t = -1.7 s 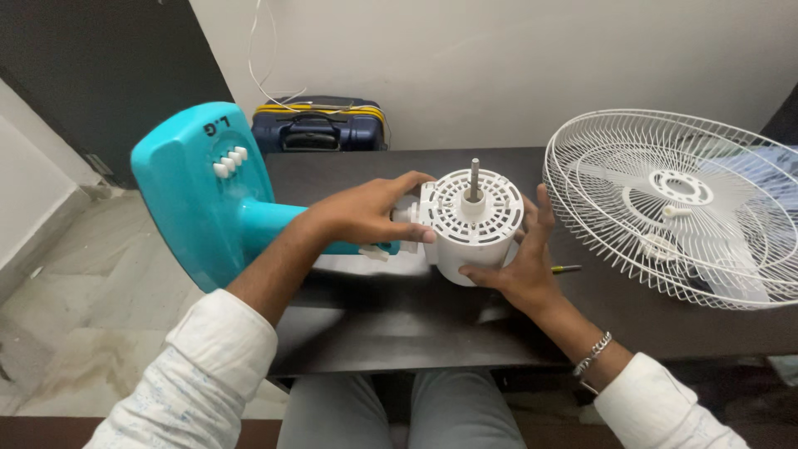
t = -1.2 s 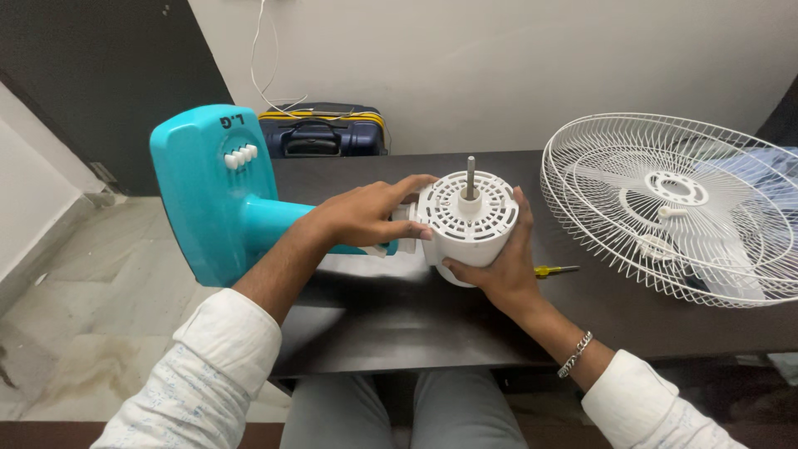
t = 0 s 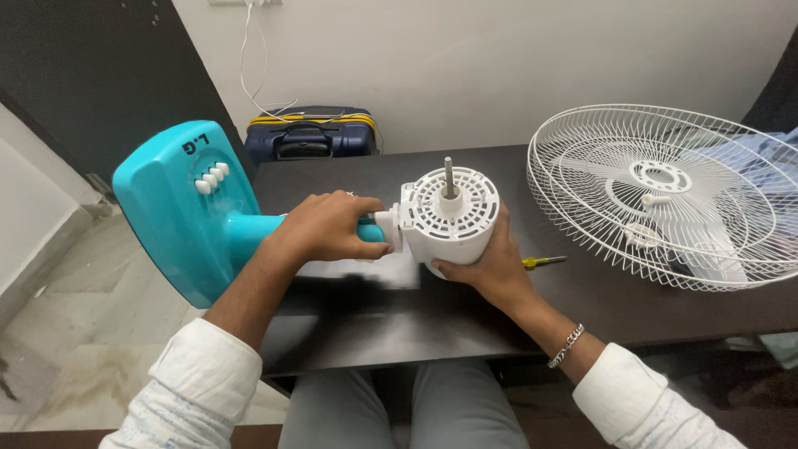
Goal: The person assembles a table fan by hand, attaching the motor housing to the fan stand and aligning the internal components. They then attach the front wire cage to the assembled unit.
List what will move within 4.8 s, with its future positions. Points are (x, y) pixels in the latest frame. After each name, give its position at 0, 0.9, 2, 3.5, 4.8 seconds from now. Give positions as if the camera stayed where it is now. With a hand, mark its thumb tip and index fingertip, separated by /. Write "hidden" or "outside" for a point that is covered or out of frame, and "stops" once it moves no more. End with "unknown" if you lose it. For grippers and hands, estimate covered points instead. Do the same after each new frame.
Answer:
teal fan stand with white motor housing: (318, 232) (335, 221) (341, 208) (329, 196) (328, 204)
left hand: (384, 254)/(376, 221) (352, 263)/(363, 192) (350, 240)/(362, 194) (350, 192)/(359, 177) (351, 208)/(360, 186)
right hand: (435, 265)/(485, 191) (453, 241)/(495, 187) (482, 192)/(492, 167) (449, 245)/(513, 174) (451, 263)/(481, 214)

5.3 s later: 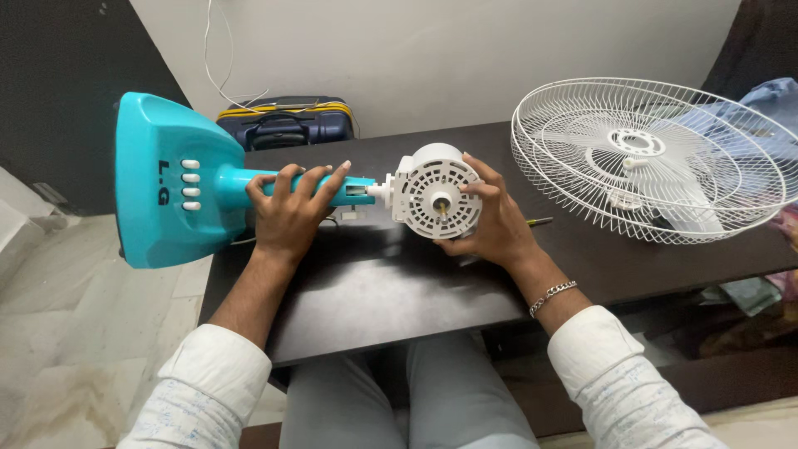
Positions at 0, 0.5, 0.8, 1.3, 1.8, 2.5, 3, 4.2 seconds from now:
left hand: (332, 193)/(346, 166) (331, 186)/(350, 168) (338, 191)/(347, 172) (338, 198)/(341, 176) (342, 202)/(341, 180) (341, 204)/(343, 184) (339, 204)/(339, 186) (336, 207)/(335, 188)
right hand: (436, 241)/(465, 187) (440, 237)/(443, 170) (443, 231)/(439, 170) (438, 236)/(438, 175) (436, 232)/(449, 174) stops

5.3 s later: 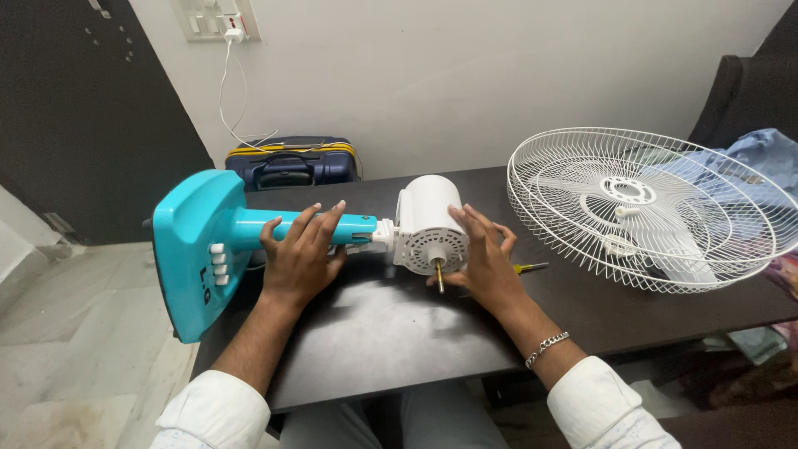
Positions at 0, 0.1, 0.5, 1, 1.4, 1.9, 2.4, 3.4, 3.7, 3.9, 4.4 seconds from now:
teal fan stand with white motor housing: (312, 228) (310, 228) (310, 228) (310, 228) (310, 228) (316, 224) (332, 197) (340, 188) stops
white rear wire grille with perforated hub: (627, 192) (627, 192) (627, 192) (627, 192) (627, 192) (627, 192) (627, 192) (627, 192) (627, 192) (635, 187) (635, 158)
left hand: (342, 245)/(341, 203) (333, 254)/(342, 208) (346, 243)/(331, 201) (343, 243)/(321, 199) (340, 241)/(320, 199) (345, 243)/(337, 209) (355, 214)/(347, 183) (472, 215)/(464, 190) (551, 212)/(519, 206) (561, 203)/(523, 199) (560, 182)/(515, 182)
right hand: (429, 290)/(460, 213) (428, 287)/(469, 209) (426, 287)/(466, 205) (423, 291)/(474, 205) (420, 301)/(455, 207) (440, 267)/(448, 211) (450, 231)/(434, 181) (604, 270)/(621, 262) (667, 282)/(683, 243) (671, 274)/(675, 250) (679, 266)/(681, 247)

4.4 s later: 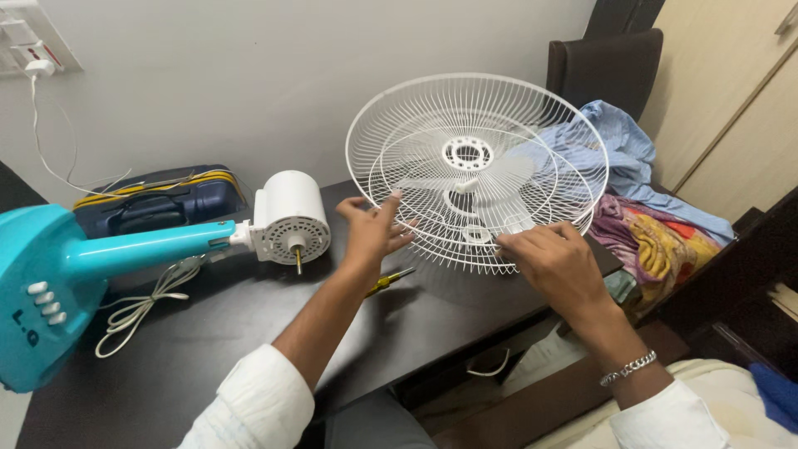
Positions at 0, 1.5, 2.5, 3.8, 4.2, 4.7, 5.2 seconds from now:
white rear wire grille with perforated hub: (469, 155) (260, 244) (260, 229) (245, 240) stops
translucent three-blade fan propeller: (493, 203) (493, 203) (493, 203) (493, 203) (493, 203) (499, 184) (473, 88)
small white plastic knob pin: (466, 186) (385, 228) (438, 280) (423, 280) hidden hidden hidden
left hand: (396, 193)/(365, 196) (176, 410)/(156, 339) (173, 393)/(150, 338) (154, 404)/(138, 341) (157, 399)/(139, 338) stops
right hand: (504, 256)/(501, 239) (355, 237)/(356, 228) (421, 261)/(403, 269) (423, 268)/(397, 275) (487, 210)/(508, 197) (491, 215)/(549, 181) (480, 178)/(535, 129)

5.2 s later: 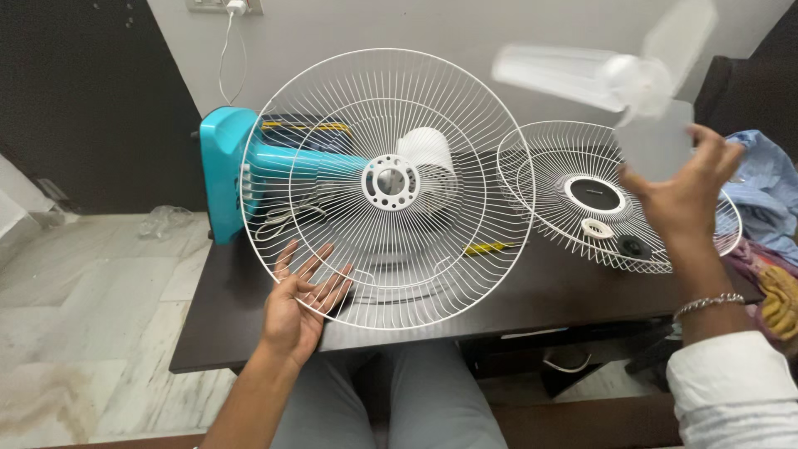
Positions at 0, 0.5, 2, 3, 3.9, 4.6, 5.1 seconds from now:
white rear wire grille with perforated hub: (390, 183) (387, 185) (573, 138) (588, 181) (595, 185) stops
translucent three-blade fan propeller: (637, 85) (657, 106) (608, 204) stops
small white plastic knob pin: hidden hidden hidden hidden (482, 225) (463, 208) (460, 226)
left hand: (308, 286)/(296, 239) (309, 287)/(299, 239) (462, 146)/(456, 142) (347, 191)/(343, 195) (337, 172)/(341, 171) (329, 165)/(340, 169) (314, 168)/(338, 169)
right hand: (616, 175)/(693, 136) (639, 181)/(707, 148) (723, 220)/(688, 211) (718, 215)/(706, 240) (484, 230)/(481, 221) (463, 204)/(455, 205) (470, 269)/(472, 244)

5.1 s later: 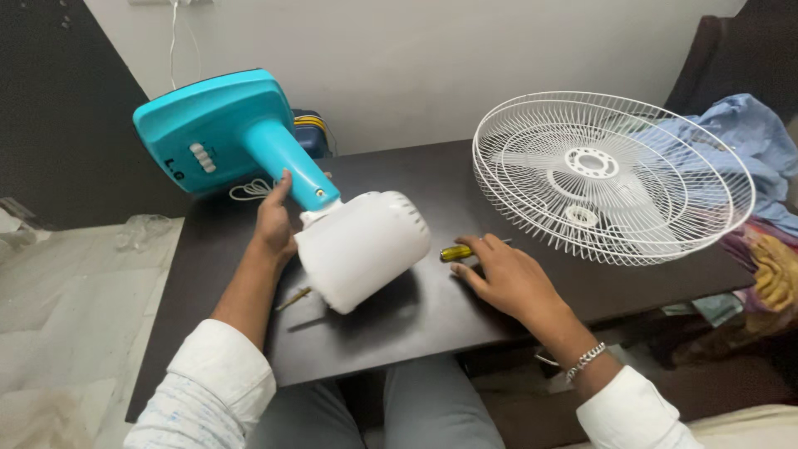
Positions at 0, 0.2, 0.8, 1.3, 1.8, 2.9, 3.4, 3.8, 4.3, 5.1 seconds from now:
teal fan stand with white motor housing: (299, 177) (295, 184) (277, 190) (271, 185) (256, 189) (263, 190) (258, 190) (250, 195) (267, 187) (251, 178)
small white plastic knob pin: (448, 224) (446, 233) (442, 264) (433, 267) (391, 279) (425, 254) (381, 282) (361, 294) (363, 294) (331, 228)
yellow-handled screwdriver: (466, 251) (478, 247) (498, 251) stops
left hand: (283, 172)/(313, 170) (273, 178)/(305, 177) (265, 182)/(280, 180) (275, 192)/(278, 176) (277, 188)/(284, 193) (269, 172)/(267, 185) (266, 183)/(257, 196) (281, 198)/(308, 200) (279, 191)/(313, 202) (263, 185)/(301, 196)
right hand: (462, 270)/(463, 241) (477, 252)/(478, 238) (433, 275)/(433, 261) (415, 273)/(422, 260) (364, 321)/(383, 271) (392, 265)/(421, 244) (372, 283)/(374, 276) (367, 305)/(365, 295) (373, 311)/(369, 291) (348, 245)/(343, 227)

